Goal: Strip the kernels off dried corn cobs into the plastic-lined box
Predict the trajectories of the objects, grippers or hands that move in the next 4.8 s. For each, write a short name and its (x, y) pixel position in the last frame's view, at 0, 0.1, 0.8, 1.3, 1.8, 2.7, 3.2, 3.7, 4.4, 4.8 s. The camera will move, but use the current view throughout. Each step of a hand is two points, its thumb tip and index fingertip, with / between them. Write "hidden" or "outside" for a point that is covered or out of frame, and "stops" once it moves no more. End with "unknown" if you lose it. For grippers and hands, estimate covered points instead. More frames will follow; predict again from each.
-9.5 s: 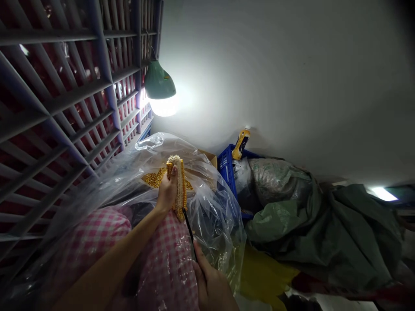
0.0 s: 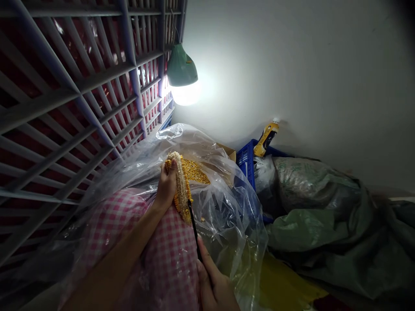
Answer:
orange-handled screwdriver: (200, 257) (200, 258) (209, 259) (199, 254) (203, 260) (204, 260) (199, 249) (203, 256) stops
right hand: (199, 262)/(196, 237) (199, 262)/(196, 237) (210, 249)/(195, 233) (199, 255)/(198, 234) (205, 242)/(194, 227) (203, 240)/(195, 225) (195, 248)/(195, 227) (202, 241)/(196, 224) stops

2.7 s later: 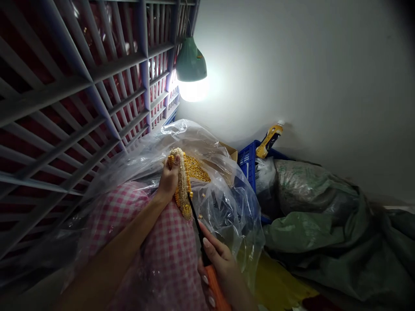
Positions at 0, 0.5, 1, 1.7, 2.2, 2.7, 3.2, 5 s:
orange-handled screwdriver: (206, 256) (200, 245) (204, 252) (205, 250) (205, 251) (206, 248) (202, 254) (212, 246)
left hand: (178, 155)/(179, 159) (179, 157)/(181, 159) (180, 159)/(181, 160) (180, 159)/(182, 160) (182, 159)/(184, 161) (181, 160)/(181, 159) (180, 156)/(186, 161) (190, 169)/(186, 168)
right hand: (205, 237)/(197, 221) (197, 243)/(197, 223) (204, 237)/(198, 221) (199, 236)/(197, 218) (202, 235)/(198, 217) (202, 232)/(198, 216) (202, 239)/(198, 220) (210, 224)/(194, 214)

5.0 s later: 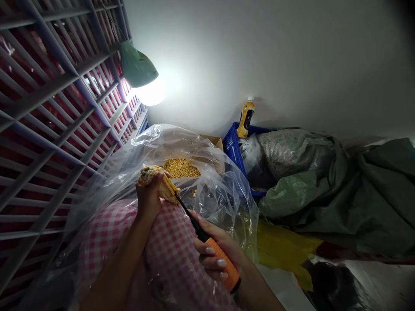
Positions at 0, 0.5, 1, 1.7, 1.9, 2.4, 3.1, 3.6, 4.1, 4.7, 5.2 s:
dried corn cob: (161, 184) (162, 184) (163, 183) (165, 184) (166, 183) (167, 184) (168, 182) (169, 182) (171, 184) (173, 183) (174, 187)
orange-handled screwdriver: (204, 237) (205, 237) (205, 231) (213, 219) (213, 219) (220, 215) (214, 232) (201, 240) (225, 217) (227, 208) (229, 202)
left hand: (162, 173)/(161, 173) (163, 172)/(161, 172) (163, 172)/(162, 173) (166, 174)/(162, 172) (166, 173)/(162, 171) (166, 176)/(165, 172) (165, 178)/(165, 171) (169, 179)/(166, 172) (170, 181)/(171, 173) (175, 186)/(174, 174) (170, 191)/(176, 181)
right hand: (195, 218)/(184, 214) (194, 214)/(180, 214) (191, 214)/(183, 206) (197, 205)/(186, 198) (201, 206)/(193, 219) (206, 206)/(195, 200) (202, 211)/(191, 214) (190, 214)/(181, 210) (209, 204)/(198, 200) unknown

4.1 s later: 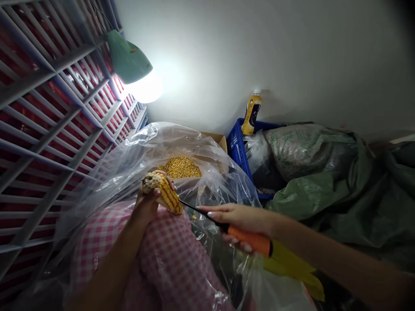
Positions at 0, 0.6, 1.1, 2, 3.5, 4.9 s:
dried corn cob: (163, 191) (165, 190) (166, 194) (172, 196) (169, 193) (165, 196)
orange-handled screwdriver: (224, 227) (227, 218) (230, 211) (204, 255) (211, 260) (192, 266)
left hand: (161, 189)/(164, 177) (167, 194)/(168, 179) (160, 200)/(170, 187) (171, 190)/(168, 178) (176, 190)/(157, 168) (167, 181)/(171, 180)

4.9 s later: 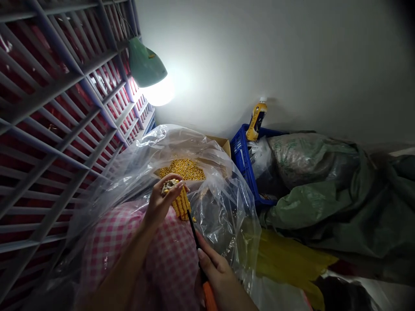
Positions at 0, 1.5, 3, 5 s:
dried corn cob: (178, 198) (176, 189) (171, 198) (174, 194)
orange-handled screwdriver: (202, 269) (216, 251) (207, 257) (205, 258)
left hand: (181, 183)/(183, 183) (188, 190)/(172, 166) (164, 157)/(178, 168) (160, 161)/(175, 167)
right hand: (196, 250)/(188, 235) (205, 234)/(198, 218) (204, 266)/(198, 244) (196, 254)/(195, 228)

